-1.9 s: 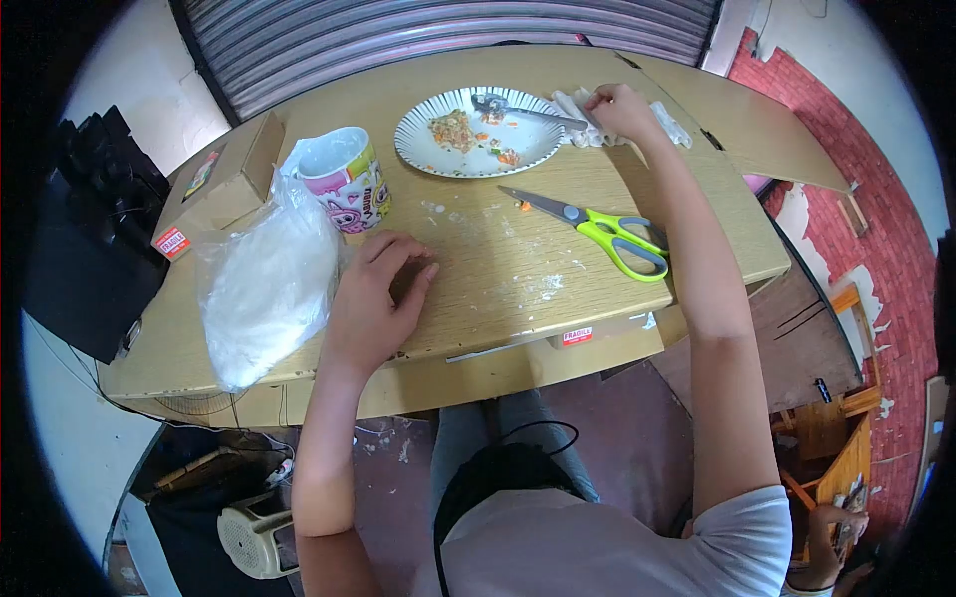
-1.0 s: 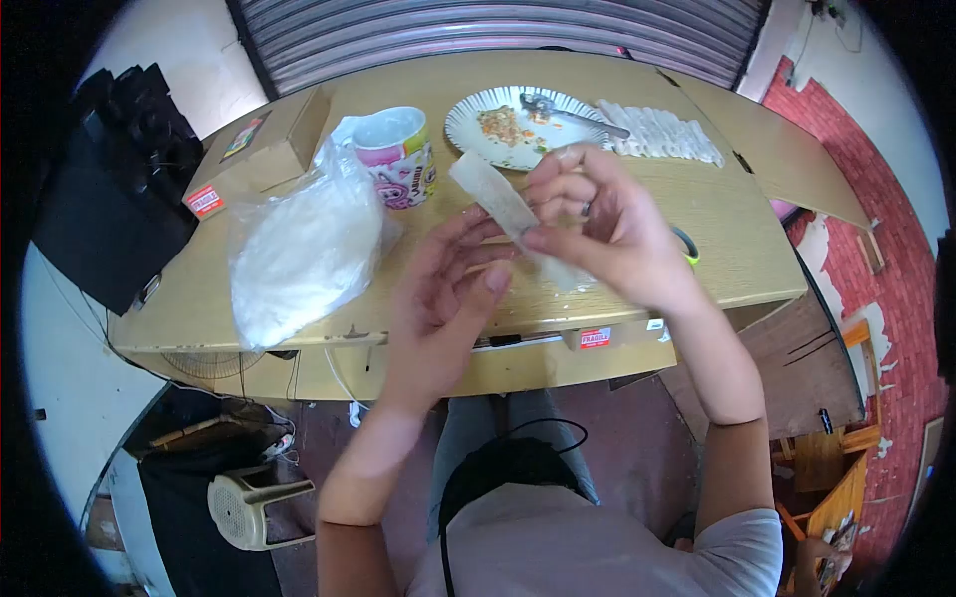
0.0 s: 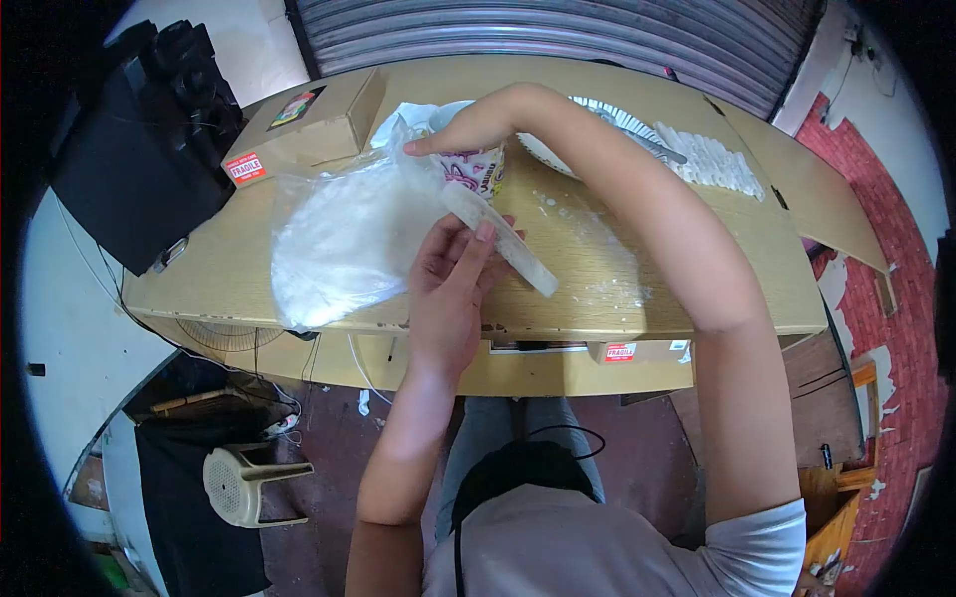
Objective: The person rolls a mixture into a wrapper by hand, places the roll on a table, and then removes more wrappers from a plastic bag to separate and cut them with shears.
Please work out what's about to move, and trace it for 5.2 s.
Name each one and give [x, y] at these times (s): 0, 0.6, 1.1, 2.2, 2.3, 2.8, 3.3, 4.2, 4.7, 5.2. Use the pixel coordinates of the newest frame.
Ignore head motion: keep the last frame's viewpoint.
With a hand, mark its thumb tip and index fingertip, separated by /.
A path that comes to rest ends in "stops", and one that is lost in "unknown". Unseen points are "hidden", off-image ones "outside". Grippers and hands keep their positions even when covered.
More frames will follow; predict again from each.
rolled spring roll: [499, 239] [500, 243] [500, 245] [502, 245] [502, 246] [520, 247] [595, 292] [582, 273] stops
left hand: [480, 226]/[484, 210] [482, 224]/[492, 204] [482, 225]/[492, 203] [481, 224]/[490, 203] [482, 226]/[490, 205] [500, 238]/[492, 195] [563, 287]/[556, 254] [550, 276]/[559, 260] [548, 283]/[559, 263] [546, 285]/[556, 264]
right hand: [389, 154]/[422, 160] [545, 97]/[501, 137] [536, 192]/[516, 172] [554, 327]/[545, 287] [557, 335]/[547, 299] [545, 322]/[579, 262] [637, 312]/[643, 278] [616, 281]/[608, 271] stops

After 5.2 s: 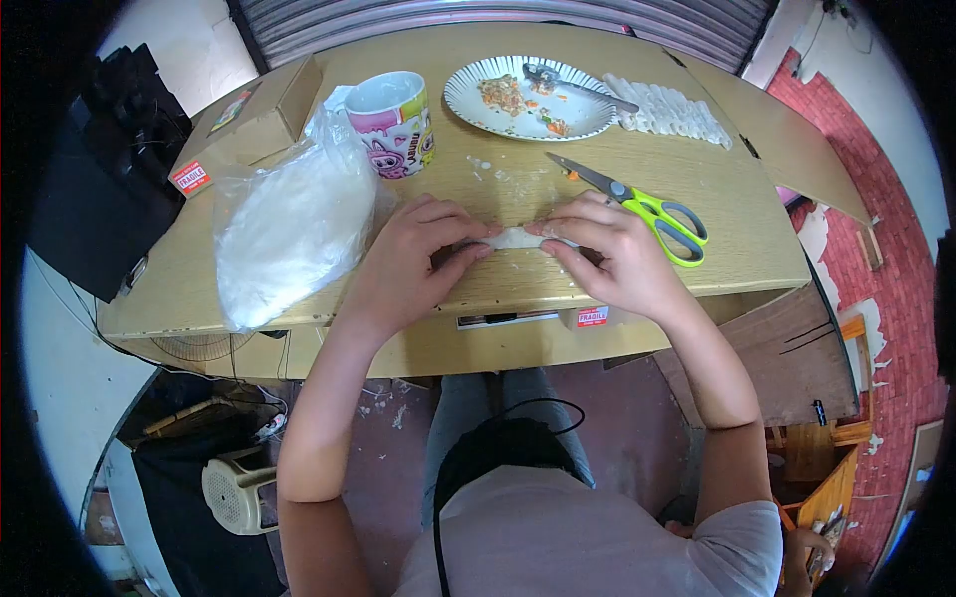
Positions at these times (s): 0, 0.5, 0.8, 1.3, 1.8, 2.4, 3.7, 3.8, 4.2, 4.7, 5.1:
rolled spring roll: [515, 239] [515, 238] [515, 238] [514, 239] [509, 216] [515, 209] [635, 100] [635, 102] [634, 101] [631, 100] [625, 98]
left hand: [481, 255]/[491, 231] [483, 253]/[493, 230] [483, 254]/[492, 230] [482, 253]/[492, 231] [462, 223]/[477, 195] [475, 226]/[481, 189] [483, 210]/[485, 170] [482, 211]/[485, 172] [481, 210]/[484, 177] [481, 208]/[482, 178] [435, 216]/[435, 190]
right hand: [553, 248]/[541, 234] [555, 248]/[543, 233] [554, 248]/[542, 233] [554, 247]/[539, 229] [547, 206]/[540, 195] [544, 224]/[542, 195] [628, 91]/[638, 98] [627, 93]/[637, 98] [631, 97]/[638, 98] [635, 91]/[635, 87] [642, 33]/[638, 36]

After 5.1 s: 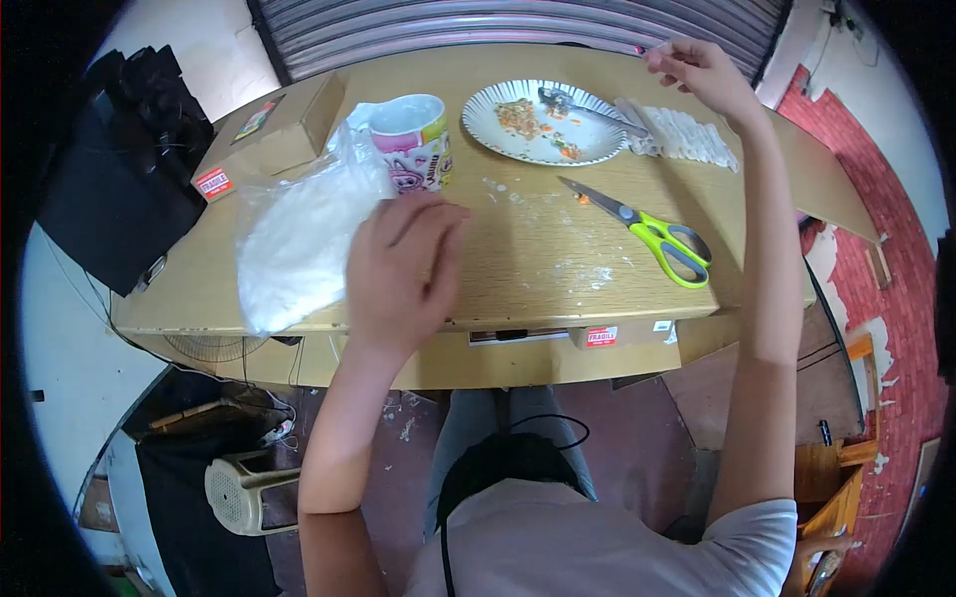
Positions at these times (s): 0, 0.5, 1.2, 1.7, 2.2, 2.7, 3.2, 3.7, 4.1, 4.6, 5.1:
clear plastic bag of wrappers: [306, 243] [302, 232] [295, 302] [487, 304] [493, 286] [486, 283] [458, 292] [473, 290] [465, 288] [464, 301] [475, 300]
left hand: [452, 236]/[453, 211] [347, 261]/[341, 226] [185, 272]/[213, 242] [402, 266]/[358, 210] [495, 329]/[486, 300] [421, 273]/[414, 225] [332, 329]/[340, 310] [373, 330]/[358, 274] [359, 314]/[359, 289] [348, 271]/[339, 251] [399, 307]/[390, 269]
right hand: [651, 60]/[647, 62] [465, 262]/[457, 241] [326, 332]/[330, 214] [455, 205]/[470, 181] [597, 283]/[605, 254] [500, 319]/[514, 292] [495, 331]/[503, 325] [501, 311]/[491, 306] [492, 307]/[498, 304] [441, 285]/[447, 265] [493, 283]/[502, 269]

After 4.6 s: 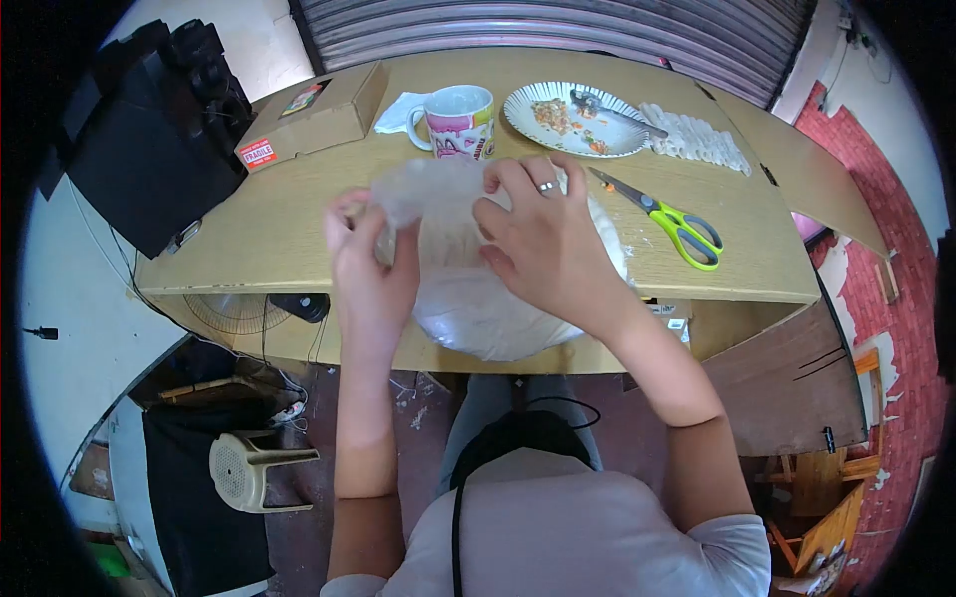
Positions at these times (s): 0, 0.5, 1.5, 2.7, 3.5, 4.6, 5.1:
clear plastic bag of wrappers: [500, 269] [510, 269] [509, 263] [518, 262] [511, 265] [523, 267] [520, 247]
creased white wrapper sheet: hidden hidden hidden hidden [493, 229] [490, 180] [647, 112]
left hand: [403, 227]/[397, 207] [446, 263]/[442, 226] [458, 234]/[445, 218] [460, 243]/[460, 217] [453, 236]/[447, 179] [464, 284]/[469, 267] [483, 272]/[490, 243]
right hand: [488, 243]/[495, 225] [532, 248]/[540, 235] [546, 210]/[516, 190] [520, 207]/[514, 189] [530, 224]/[505, 206] [502, 127]/[505, 98] [709, 14]/outside

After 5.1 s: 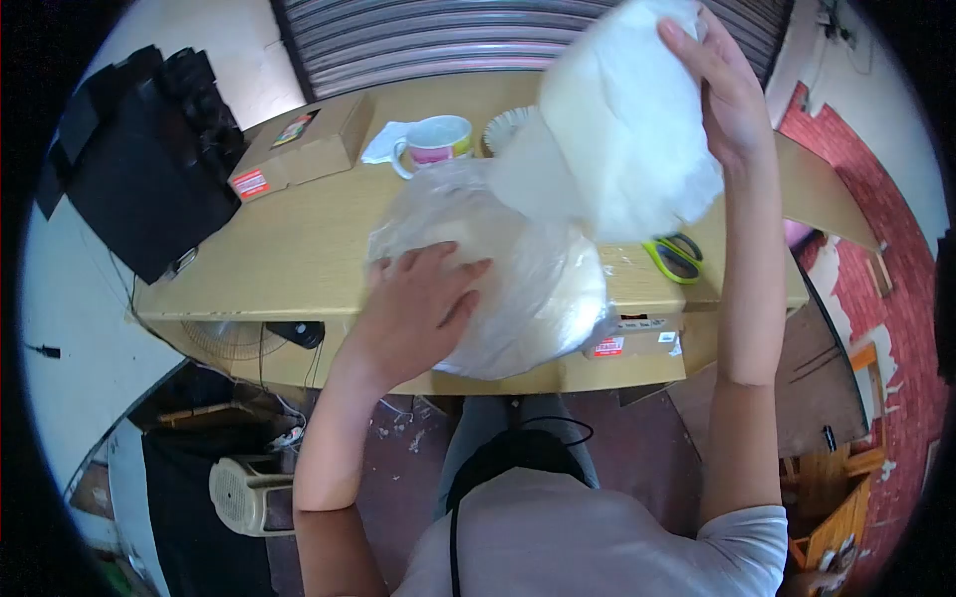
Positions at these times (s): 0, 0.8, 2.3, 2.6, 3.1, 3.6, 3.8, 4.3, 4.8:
clear plastic bag of wrappers: [500, 273] [496, 277] [495, 277] [488, 277] [472, 284] [480, 289] [485, 287] [497, 286] [501, 287]
creased white wrapper sheet: [615, 134] [693, 211] [654, 252] [655, 253] [663, 244] stops
round white wrapper sheet: hidden hidden hidden hidden hidden [435, 275] [444, 263] [483, 216] [471, 160]
left hand: [465, 298]/[472, 270] [453, 281]/[445, 255] [453, 287]/[442, 255] [427, 289]/[425, 255] [408, 295]/[403, 271] [395, 297]/[397, 279] [406, 297]/[404, 277] [478, 293]/[486, 248] [465, 253]/[477, 232]
right hand: [670, 31]/[649, 5] [717, 143]/[712, 125] [668, 228]/[675, 226] [659, 244]/[672, 242] [475, 290]/[446, 283] [460, 266]/[444, 260] [471, 243]/[456, 235] [480, 153]/[476, 139] [489, 44]/[493, 31]

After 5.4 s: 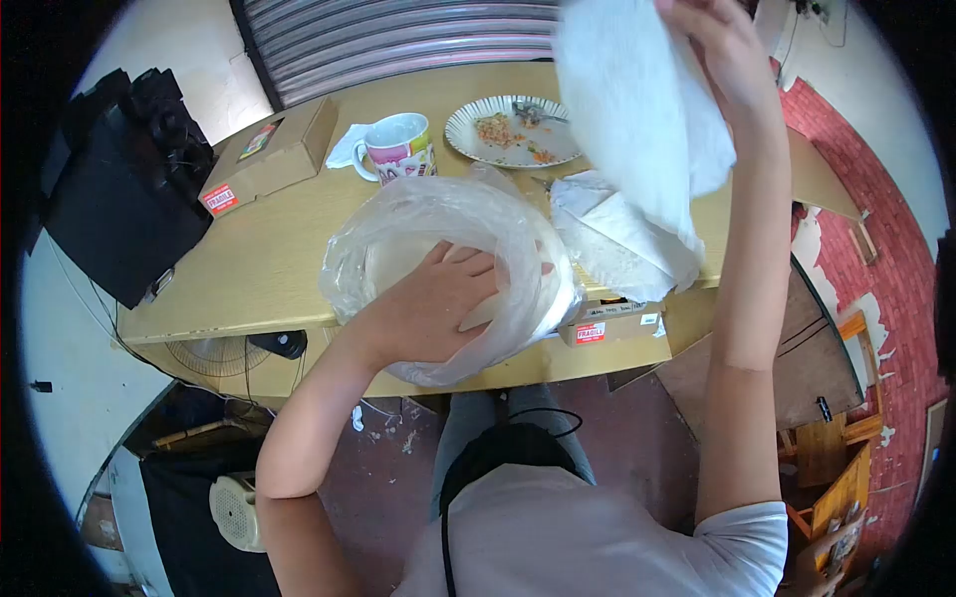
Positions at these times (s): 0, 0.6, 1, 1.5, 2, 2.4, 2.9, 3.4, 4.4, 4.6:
clear plastic bag of wrappers: [454, 278] [447, 280] [427, 310] [448, 284] [438, 295] [375, 290] [263, 258] [321, 294] [308, 271] [309, 271]
round white wrapper sheet: [639, 112] [618, 218] stops
left hand: [486, 329]/[509, 289] [491, 410]/[508, 332] [272, 388]/[259, 380] [319, 404]/[319, 371] [249, 358]/[238, 290] [299, 357]/[291, 291] [251, 326]/[243, 306] [318, 363]/[313, 259] [245, 319]/[255, 289] [262, 356]/[272, 320]
right hand: outside [552, 250]/[505, 185] [375, 256]/[339, 213] [420, 397]/[382, 341] [405, 392]/[374, 351] [363, 193]/[342, 175] [317, 253]/[292, 238] [386, 320]/[313, 240] [348, 238]/[302, 233] [395, 254]/[338, 251]

